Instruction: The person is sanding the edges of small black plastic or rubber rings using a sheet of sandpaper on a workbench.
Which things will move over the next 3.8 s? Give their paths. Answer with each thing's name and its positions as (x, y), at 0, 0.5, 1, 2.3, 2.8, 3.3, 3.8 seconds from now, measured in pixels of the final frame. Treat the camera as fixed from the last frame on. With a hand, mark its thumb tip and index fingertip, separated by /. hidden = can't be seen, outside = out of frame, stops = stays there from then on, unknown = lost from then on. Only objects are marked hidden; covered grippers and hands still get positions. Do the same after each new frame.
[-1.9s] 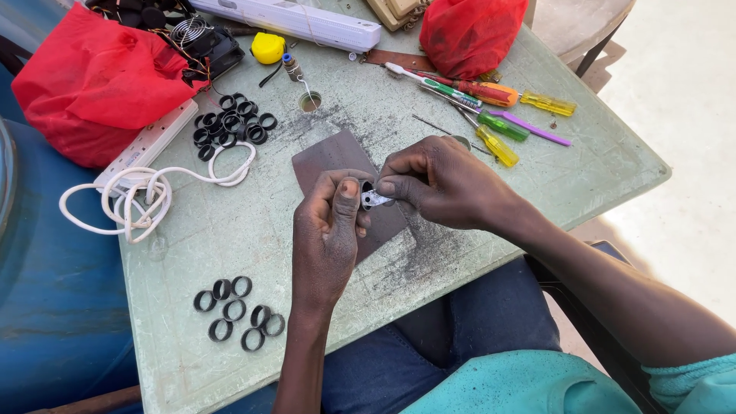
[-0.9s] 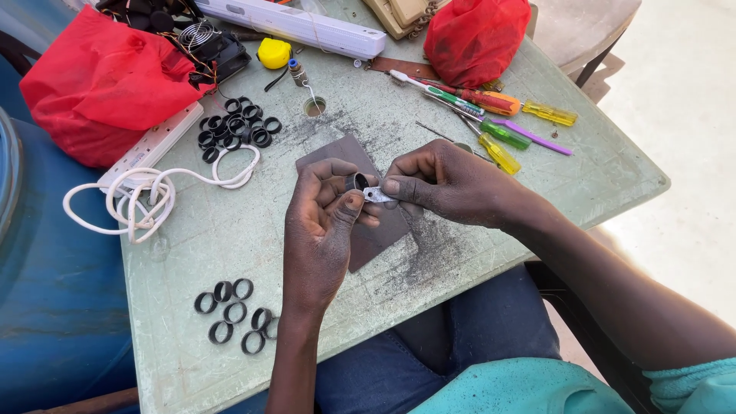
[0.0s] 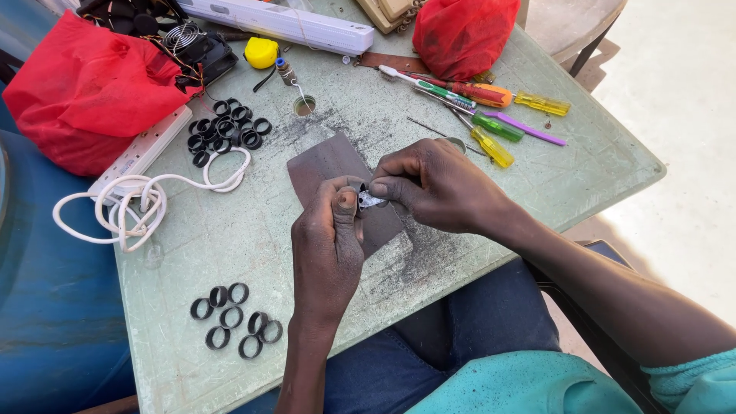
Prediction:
black plastic ring: (359, 195) (362, 212) (360, 200) (359, 202) (346, 191) (338, 199) (340, 200)
small metal blade: (371, 200) (364, 199) (362, 177) (369, 193) (366, 192) (372, 167) (356, 193)
left hand: (340, 188)/(364, 188) (336, 186)/(384, 224) (336, 184)/(343, 184) (325, 189)/(368, 211) (320, 186)/(348, 176) (313, 189)/(350, 181) (317, 188)/(355, 179)
right hand: (370, 182)/(378, 204) (360, 188)/(363, 202) (356, 180)/(351, 185) (362, 177)/(366, 193) (367, 188)/(371, 199) (372, 159)/(374, 169) (355, 185)/(357, 187)

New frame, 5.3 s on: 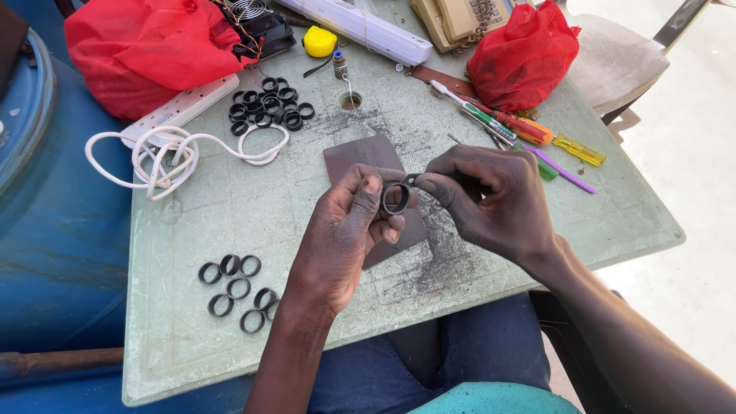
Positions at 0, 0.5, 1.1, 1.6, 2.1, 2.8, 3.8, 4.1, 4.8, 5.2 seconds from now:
black plastic ring: (394, 198) (388, 191) (286, 164) (275, 154) (266, 145) stops
small metal blade: (414, 181) (413, 167) (443, 192) (440, 199) (446, 208) (434, 208) (452, 214) stops
black plastic ring: (230, 265) (230, 265) (230, 265) (230, 265) (227, 261) (388, 206) hidden hidden (387, 201) (396, 212)
left hand: (377, 179)/(400, 181) (384, 181)/(392, 174) (295, 169)/(285, 150) (224, 131)/(223, 98) (220, 273)/(230, 256) (398, 213)/(388, 187) (374, 212)/(357, 185) (373, 211)/(355, 182) (362, 218)/(352, 190) (358, 221)/(348, 191)
right hand: (418, 178)/(426, 189) (418, 167)/(424, 180) (447, 189)/(447, 199) (453, 203)/(449, 199) (456, 203)/(450, 189) (442, 210)/(432, 205) (377, 176)/(382, 178) (386, 205)/(391, 205) (390, 188)/(392, 207) (401, 196)/(407, 197)

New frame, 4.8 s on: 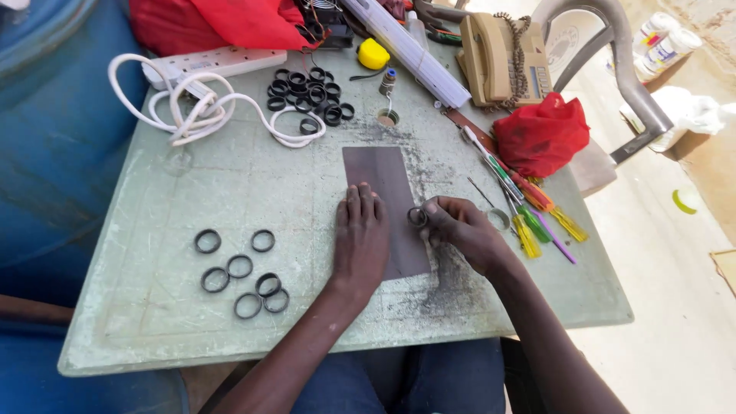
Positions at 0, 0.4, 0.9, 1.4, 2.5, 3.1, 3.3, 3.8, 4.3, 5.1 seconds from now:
black plastic ring: (417, 216) (414, 229) (417, 229) hidden (403, 220) (406, 240) (399, 223) (405, 259) hidden hidden
right hand: (425, 204)/(417, 223) (423, 215)/(427, 218) (427, 219)/(432, 218) (405, 255)/(410, 264) (410, 228)/(404, 233) (414, 247)/(401, 248) (407, 226)/(407, 215) (403, 261)/(410, 272) (403, 244)/(408, 251) (405, 209)/(410, 227)

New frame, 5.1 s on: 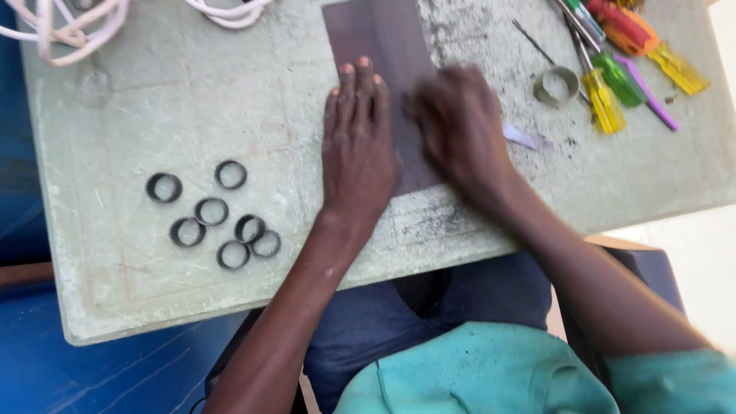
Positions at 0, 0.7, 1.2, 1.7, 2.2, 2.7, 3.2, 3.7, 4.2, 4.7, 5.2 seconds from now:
left hand: (373, 139)/(379, 76) (380, 128)/(379, 78) (382, 127)/(380, 83) (388, 126)/(385, 84) (385, 122)/(379, 84) (385, 119)/(376, 82) (387, 117)/(374, 82) (390, 125)/(376, 82) stops
right hand: (415, 98)/(425, 123) (390, 34)/(396, 36) (402, 72)/(412, 75) (426, 132)/(430, 135) (422, 169)/(426, 179) (410, 110)/(418, 116) (387, 42)/(397, 47) (385, 23)/(383, 25) (389, 46)/(387, 38) (402, 82)/(394, 61) outside/(389, 2)

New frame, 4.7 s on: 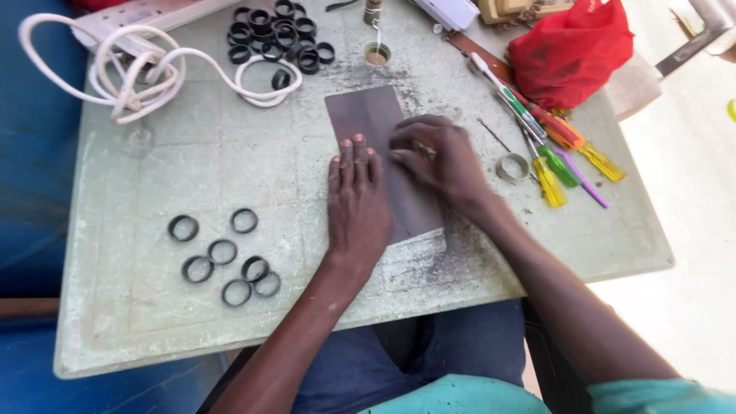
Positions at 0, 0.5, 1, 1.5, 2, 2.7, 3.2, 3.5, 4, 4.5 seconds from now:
black plastic ring: hidden hidden hidden hidden hidden (408, 180) (396, 126) (429, 208) (421, 188) hidden
right hand: (393, 153)/(387, 138) (380, 90)/(385, 96) (377, 87)/(386, 93) (392, 105)/(396, 113) (386, 106)/(390, 114) (424, 183)/(409, 185) (399, 119)/(402, 132) (438, 207)/(436, 206) (415, 187)/(410, 182) (380, 98)/(386, 110)

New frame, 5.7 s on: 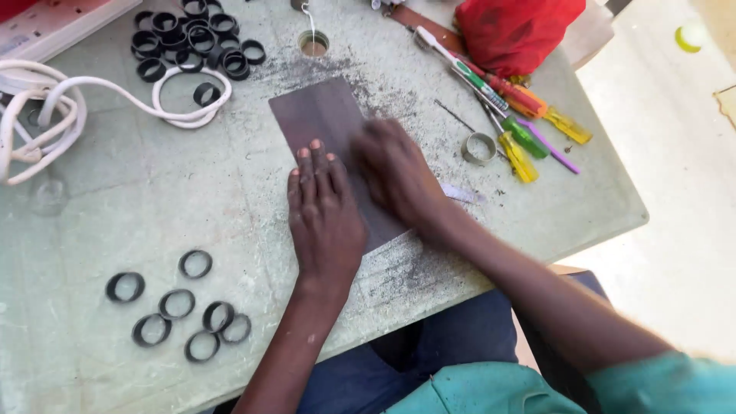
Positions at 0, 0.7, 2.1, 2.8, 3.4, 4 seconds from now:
small metal blade: (459, 193) (459, 193) hidden (446, 184) (467, 143) (447, 187)
black plastic ring: hidden hidden (444, 135) (417, 139) (423, 149) (470, 178)
left hand: (342, 194)/(331, 155) (343, 189)/(329, 150) (358, 176)/(341, 146) (429, 157)/(425, 112) (433, 164)/(428, 121) (469, 178)/(480, 144)
right hand: (363, 163)/(356, 140) (390, 228)/(398, 235) (465, 113)/(429, 103) (461, 174)/(464, 169) (479, 139)/(469, 134) (461, 183)/(456, 209)

